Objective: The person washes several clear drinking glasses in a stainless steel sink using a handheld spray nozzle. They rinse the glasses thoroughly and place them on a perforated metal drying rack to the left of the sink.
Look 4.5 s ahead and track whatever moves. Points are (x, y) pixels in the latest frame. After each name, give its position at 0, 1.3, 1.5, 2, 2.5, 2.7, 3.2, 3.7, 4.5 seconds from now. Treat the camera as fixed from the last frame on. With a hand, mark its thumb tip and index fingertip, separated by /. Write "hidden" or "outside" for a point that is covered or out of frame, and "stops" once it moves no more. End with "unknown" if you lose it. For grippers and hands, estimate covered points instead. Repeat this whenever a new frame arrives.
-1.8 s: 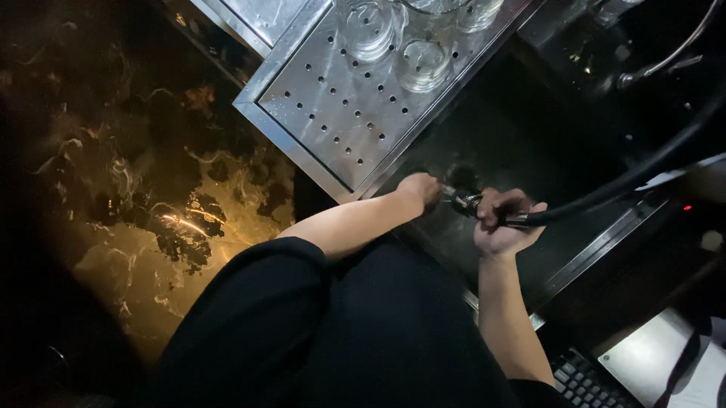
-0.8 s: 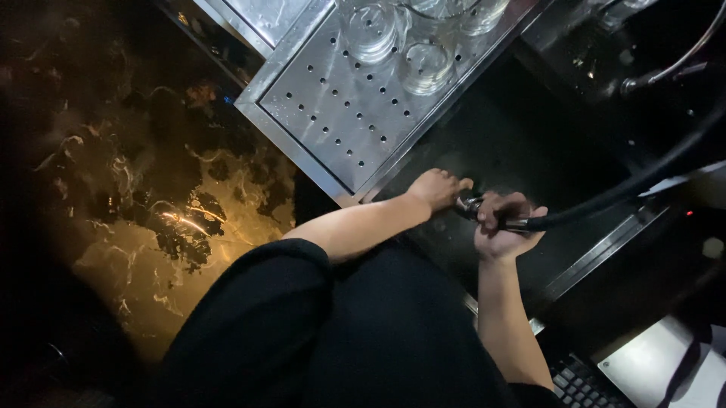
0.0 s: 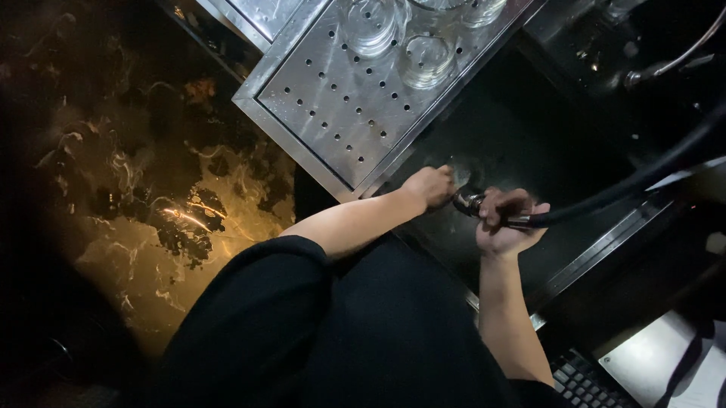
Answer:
tall clear flared glass: (450, 180) (449, 182) (445, 182) (441, 180) (441, 182) (442, 179) (441, 185) (444, 188) (437, 165)
left hand: (449, 196)/(449, 190) (445, 195)/(439, 197) (442, 189)/(438, 195) (431, 191)/(429, 194) (448, 187)/(448, 182) (446, 189)/(450, 189) (443, 193)/(441, 192) (453, 202)/(446, 203) (456, 184)/(458, 184)
right hand: (550, 208)/(499, 206) (552, 209)/(500, 206) (552, 211)/(501, 207) (546, 210)/(493, 208) (547, 208)/(496, 207) (546, 208)/(495, 207) (547, 208)/(496, 207) (560, 212)/(517, 207) (552, 200)/(517, 199)

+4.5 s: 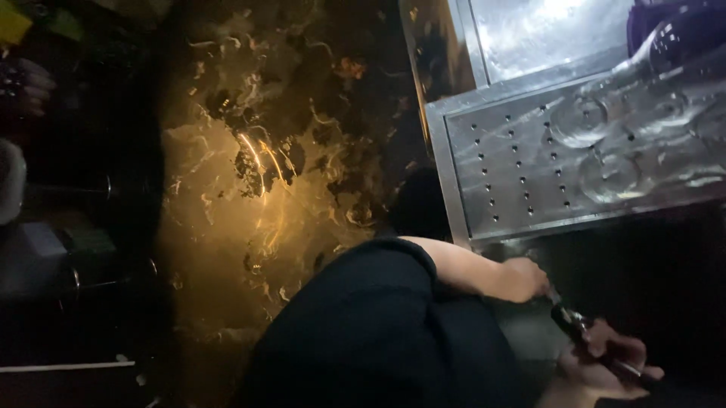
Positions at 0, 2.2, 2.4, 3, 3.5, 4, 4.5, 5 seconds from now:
metal spray nozzle with black hose: (579, 329) (571, 330) (567, 334) (574, 336) (548, 325) (548, 325) (555, 352) outside
tall clear flared glass: (528, 263) hidden (530, 272) (534, 274) (526, 282) (511, 282) (520, 318) (553, 378)
left hand: (535, 292)/(536, 293) (540, 306)/(543, 297) (537, 300)/(528, 299) (540, 290)/(534, 297) (516, 292)/(511, 284) (507, 294)/(499, 295) (535, 275)/(530, 280) (559, 283)/(558, 296)
right hand: (656, 378)/(616, 352) (645, 390)/(645, 367) (647, 383)/(605, 349) (657, 376)/(610, 344) (698, 359)/(697, 350) outside outside outside

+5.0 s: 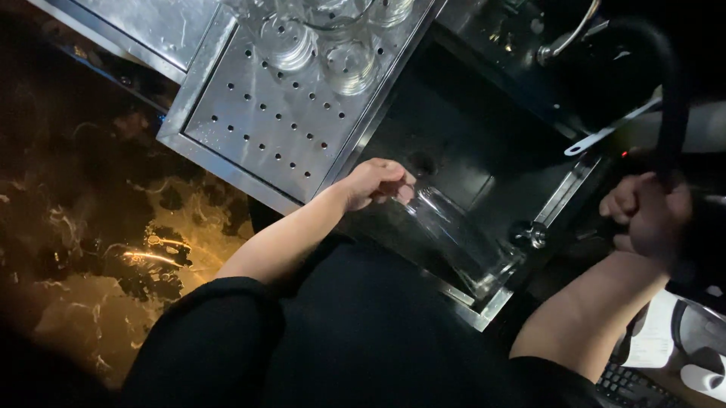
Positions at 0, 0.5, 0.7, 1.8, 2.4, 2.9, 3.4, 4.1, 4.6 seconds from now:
metal spray nozzle with black hose: (530, 236) (522, 233) (527, 229) (525, 242) (525, 242) (525, 242) (525, 242) (525, 242) (449, 211)
tall clear flared glass: (459, 238) (492, 252) (479, 248) outside outside stops
tall clear flared glass: hidden hidden hidden outside outside (198, 155) (431, 203) (429, 187) (398, 166)
left hand: (402, 172)/(410, 182) (418, 175)/(431, 185) (394, 177)/(413, 183) outside outside outside outside (409, 198)/(405, 204) (379, 178)/(378, 184)
right hand: (639, 174)/(637, 168) (637, 169)/(627, 206) (631, 173)/(634, 186) (181, 154)/(163, 126) outside (190, 225)/(201, 199) (444, 267)/(439, 260) (460, 222)/(456, 213) (506, 214)/(484, 198)

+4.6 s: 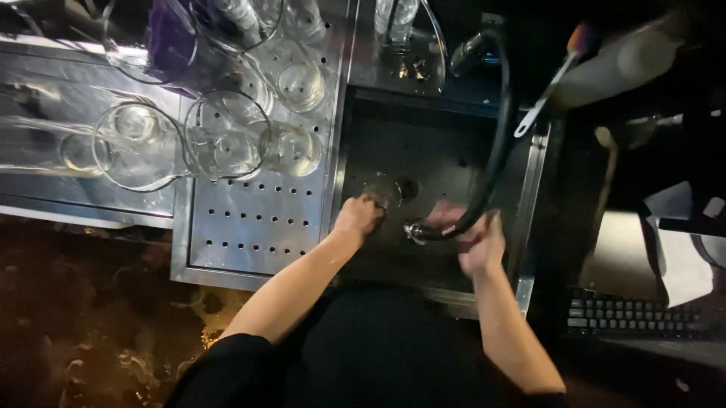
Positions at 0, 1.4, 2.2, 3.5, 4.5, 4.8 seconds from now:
metal spray nozzle with black hose: (424, 231) (417, 219) (404, 217) (408, 219) (405, 215) (395, 199)
left hand: (369, 214)/(370, 220) (382, 233)/(380, 222) (383, 217)/(379, 219) (385, 222)/(372, 223) (381, 210)/(378, 212) (385, 224)/(386, 210)
right hand: (474, 214)/(453, 204) (485, 206)/(434, 228) (470, 206)/(421, 227) (472, 204)/(423, 227) (469, 204)/(422, 227) (464, 194)/(415, 215)

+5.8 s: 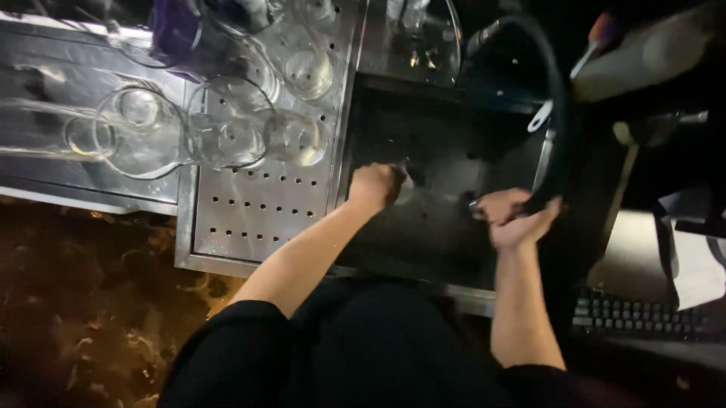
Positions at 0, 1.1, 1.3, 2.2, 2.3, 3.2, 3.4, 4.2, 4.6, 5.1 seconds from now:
metal spray nozzle with black hose: (483, 207) (507, 193) (504, 187) (438, 211) (440, 213) (436, 214) (437, 212) (439, 212) (440, 214) (431, 213)
tall clear flared glass: (397, 185) (461, 245) (404, 163) (399, 201) (393, 203) (397, 198) (393, 190) (399, 195) stops
left hand: (389, 180)/(385, 189) (401, 174)/(410, 183) (418, 181)/(414, 186) (400, 206)/(395, 212) (396, 213)/(390, 215) (408, 207)/(399, 191) (394, 205)/(389, 212) (404, 200)/(401, 208) (401, 207)/(397, 211) (411, 205)/(404, 205)
right hand: (563, 203)/(508, 220) (558, 201)/(537, 202) (573, 182)/(531, 194) (516, 193)/(465, 220) (514, 194)/(465, 222) (504, 190)/(457, 217) (506, 189)/(457, 215) (504, 187)/(460, 214) (492, 183)/(462, 209) (484, 196)/(439, 218)

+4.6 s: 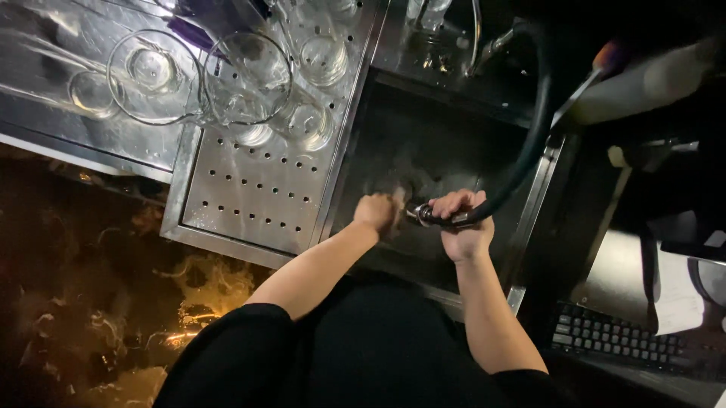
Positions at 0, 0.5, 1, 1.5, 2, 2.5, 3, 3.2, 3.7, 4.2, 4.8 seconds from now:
metal spray nozzle with black hose: (433, 214) (425, 213) (425, 209) (423, 213) (415, 213) (442, 201) (444, 210) (431, 200) (464, 208) (509, 208) (504, 207)
tall clear flared glass: (391, 204) (394, 199) (388, 201) (386, 205) (377, 203) (393, 196) (399, 194) (393, 186) (389, 194) (447, 231) (465, 241)
left hand: (395, 208)/(390, 213) (405, 208)/(398, 207) (388, 200)/(385, 201) (391, 205)/(389, 205) (377, 199)/(384, 195) (394, 216)/(398, 195) (400, 193)/(398, 204) (396, 188)/(394, 199) (385, 187)/(382, 198) (393, 177)/(402, 190) (402, 168)/(412, 181)
right hand: (487, 189)/(455, 212) (478, 201)/(432, 219) (472, 197)/(432, 213) (466, 197)/(430, 213) (447, 200)/(420, 218) (491, 199)/(452, 211) (494, 201)/(455, 214) (476, 196)/(441, 211) (511, 200)/(474, 217) (567, 190)/(525, 214) (562, 190)/(520, 214)

